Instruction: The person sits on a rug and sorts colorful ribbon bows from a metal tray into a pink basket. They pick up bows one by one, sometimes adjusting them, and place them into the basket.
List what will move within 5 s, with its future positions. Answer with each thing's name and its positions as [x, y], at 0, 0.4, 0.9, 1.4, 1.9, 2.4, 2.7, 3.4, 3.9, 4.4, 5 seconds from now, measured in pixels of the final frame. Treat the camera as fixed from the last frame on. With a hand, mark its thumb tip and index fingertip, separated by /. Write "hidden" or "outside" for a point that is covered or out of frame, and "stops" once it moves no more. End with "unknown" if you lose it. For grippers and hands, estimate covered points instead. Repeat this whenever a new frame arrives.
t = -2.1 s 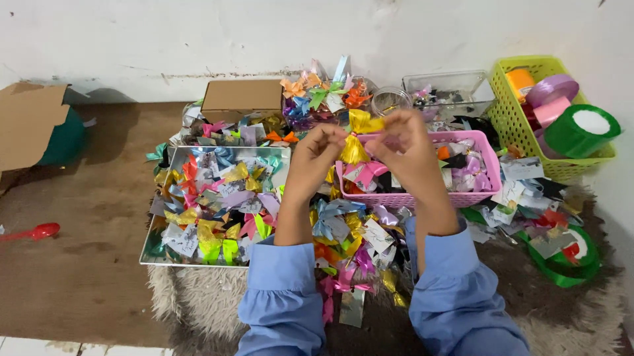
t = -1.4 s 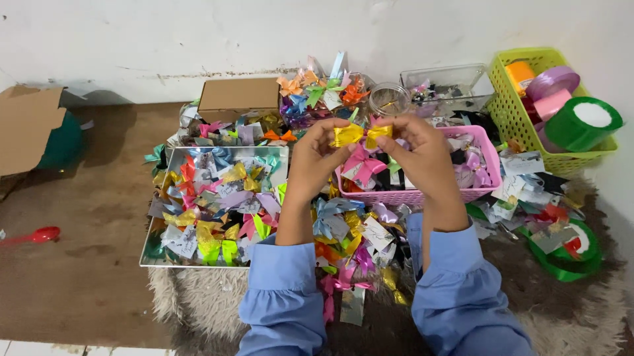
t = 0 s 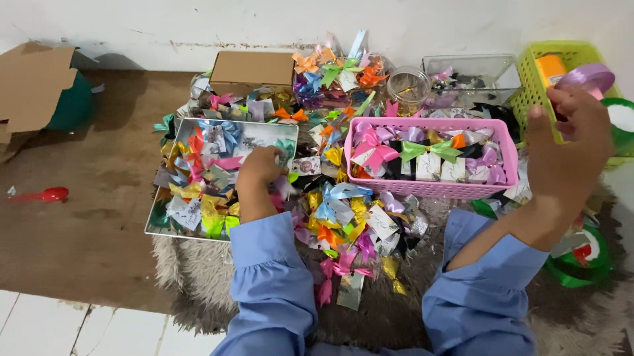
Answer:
sheer gold bow with tag: hidden hidden [386, 134] [390, 128] [384, 116] [384, 120] [385, 121] [391, 128] [433, 110] [528, 139] [528, 139]
left hand: [287, 171]/[282, 153] [288, 120]/[289, 108] [361, 130]/[369, 113] [352, 118]/[351, 98] [363, 125]/[355, 118] [373, 137]/[366, 122] [372, 144]/[373, 121] [385, 147]/[373, 107] [373, 142]/[369, 121] [258, 156]/[248, 144] [272, 175]/[275, 154]
right hand: [536, 106]/[549, 93] [485, 115]/[495, 96] [375, 131]/[379, 120] [386, 130]/[394, 121] [384, 131]/[398, 117] [387, 131]/[395, 125] [396, 123]/[397, 117] [396, 129]/[396, 125] [431, 120]/[430, 109] [563, 142]/[571, 119] [532, 114]/[543, 100]

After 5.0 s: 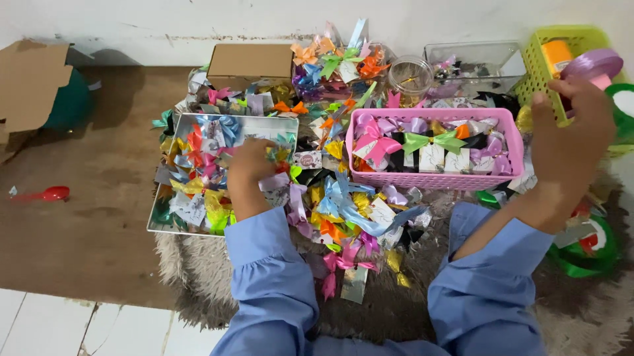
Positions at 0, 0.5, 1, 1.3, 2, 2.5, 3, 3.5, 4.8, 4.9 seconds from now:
teal ribbon bow: hidden [251, 116] [336, 132] [368, 111] [372, 116] [374, 134] [373, 134] [359, 126] [389, 138] [388, 138]
white paper tag: hidden [263, 104] [360, 117] [396, 108] [379, 135] [380, 152] [381, 153] [364, 148] [383, 169] [383, 169]
left hand: [275, 167]/[277, 146] [262, 122]/[262, 120] [332, 105]/[361, 93] [373, 134]/[364, 111] [369, 126]/[364, 109] [374, 139]/[376, 117] [372, 139]/[371, 126] [359, 127]/[356, 120] [379, 152]/[373, 138] [378, 150]/[370, 138]
right hand: [541, 97]/[553, 83] [502, 91]/[507, 84] [362, 153]/[365, 133] [377, 129]/[385, 110] [390, 120]/[418, 96] [379, 128]/[379, 116] [381, 129]/[387, 126] [366, 148]/[367, 138] [402, 140]/[394, 137] [400, 140]/[392, 136]

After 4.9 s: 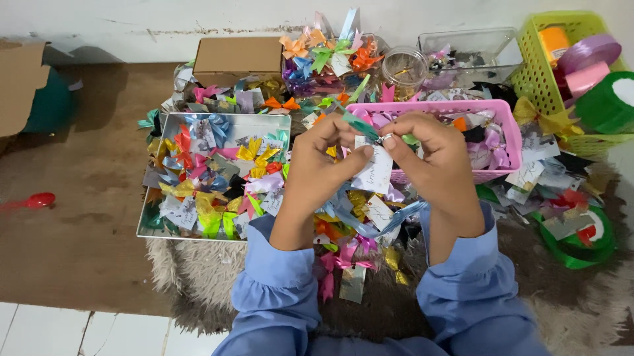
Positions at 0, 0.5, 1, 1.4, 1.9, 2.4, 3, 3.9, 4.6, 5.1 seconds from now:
teal ribbon bow: [376, 136] [367, 137] [374, 135] [354, 142] [340, 147] [372, 151] [383, 122] [427, 94] [378, 123] [380, 131]
white paper tag: [372, 168] [368, 170] [372, 171] [373, 173] [367, 181] [393, 184] [405, 156] [415, 154] [392, 217] [392, 217]
left hand: [367, 149]/[358, 136] [366, 146]/[360, 132] [370, 145]/[359, 140] [376, 136]/[367, 121] [362, 140]/[368, 134] [370, 172]/[378, 134] [390, 151]/[385, 141] [383, 144]/[382, 141] [378, 138]/[376, 133] [372, 137]/[373, 137]
right hand: [389, 138]/[381, 134] [379, 139]/[376, 137] [382, 139]/[380, 140] [378, 132]/[376, 136] [368, 142]/[369, 147] [396, 137]/[392, 147] [406, 122]/[405, 124] [451, 98]/[446, 102] [394, 126]/[396, 126] [399, 131]/[381, 144]

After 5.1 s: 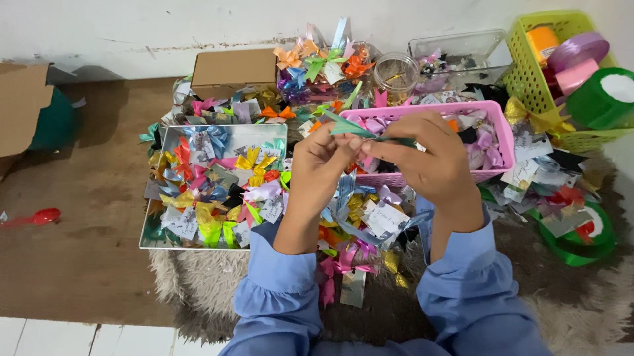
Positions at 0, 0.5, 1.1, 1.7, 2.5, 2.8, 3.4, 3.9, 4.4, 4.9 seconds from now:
teal ribbon bow: [369, 135] [368, 132] [371, 128] [405, 143] [399, 144] [411, 125] [497, 61] [345, 33] [327, 55] [340, 52]
yellow satin bow with tag: [256, 164] [256, 164] [256, 164] [256, 164] [256, 164] [256, 164] [256, 164] [256, 164] [256, 164] [269, 148]
left hand: [361, 141]/[363, 142] [366, 136]/[360, 136] [368, 140]/[365, 130] [349, 128]/[352, 130] [376, 136]/[375, 141] [385, 141]/[380, 146] [395, 208]/[388, 199] [363, 194]/[356, 191] [242, 159]/[230, 147] [274, 172]/[261, 138]
right hand: [385, 134]/[369, 148] [396, 123]/[375, 141] [391, 129]/[382, 134] [407, 141]/[415, 136] [406, 145]/[406, 150] [416, 131]/[414, 134] [510, 87]/[510, 75] [370, 42]/[358, 28] [351, 59]/[347, 56] [361, 102]/[353, 92]

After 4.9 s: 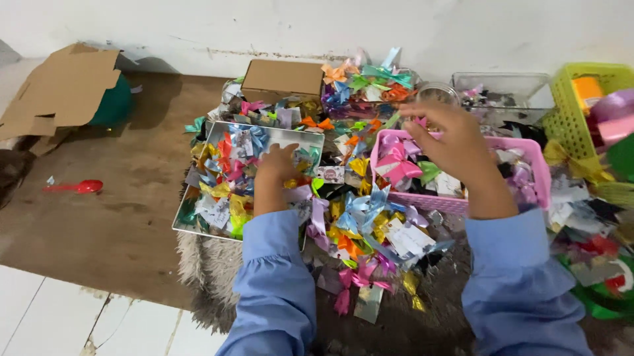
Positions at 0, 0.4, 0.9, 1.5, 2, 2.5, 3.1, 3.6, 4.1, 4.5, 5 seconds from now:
yellow satin bow with tag: [310, 156] [326, 144] [351, 125] [454, 136] [462, 176] [447, 181] [460, 199] stops
red-orange bow with tag: hidden hidden hidden hidden hidden hidden hidden [383, 145] [402, 146] [415, 150] [431, 145]
left hand: [303, 180]/[295, 146] [301, 162]/[294, 145] [366, 125]/[342, 97] [365, 135]/[352, 115] [330, 137]/[308, 124] [304, 138]/[301, 133] [307, 169]/[316, 159] [360, 138]/[357, 115] [401, 172]/[390, 108] [408, 168]/[408, 137] [413, 171]/[405, 123]
right hand: [407, 126]/[401, 116] [405, 199]/[404, 195] [388, 167]/[405, 147] [468, 136]/[462, 135] [475, 161]/[473, 148] [446, 174]/[440, 173] [446, 163]/[442, 166] [408, 177]/[415, 126] [415, 160]/[421, 142] [425, 158]/[432, 140] [433, 152]/[436, 140]

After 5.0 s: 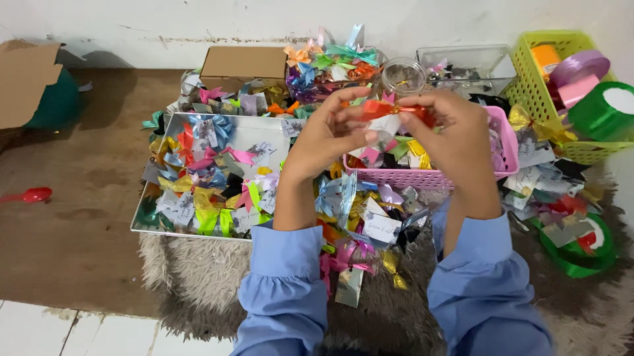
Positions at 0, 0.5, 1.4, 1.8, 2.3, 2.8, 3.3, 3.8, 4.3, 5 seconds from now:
red-orange bow with tag: [396, 111] [403, 129] [549, 88] hidden hidden hidden hidden hidden hidden hidden
black bow with tag: hidden hidden hidden hidden hidden [331, 111] [383, 123] [375, 122] [380, 119] [406, 134]
left hand: [380, 139]/[369, 90] [302, 117]/[290, 101] [301, 148]/[296, 131] [285, 138]/[280, 134] [297, 164]/[294, 153] [316, 114]/[314, 110] [352, 110]/[365, 94] [366, 123]/[365, 111] [374, 126]/[367, 112] [338, 104]/[336, 96]
right hand: [399, 117]/[401, 104] [418, 124]/[417, 112] [562, 100]/[564, 90] [556, 99]/[553, 99] [543, 91]/[535, 106] [447, 94]/[441, 93] [378, 125]/[389, 105] [385, 116]/[392, 101] [388, 121]/[395, 105] [420, 121]/[421, 108]

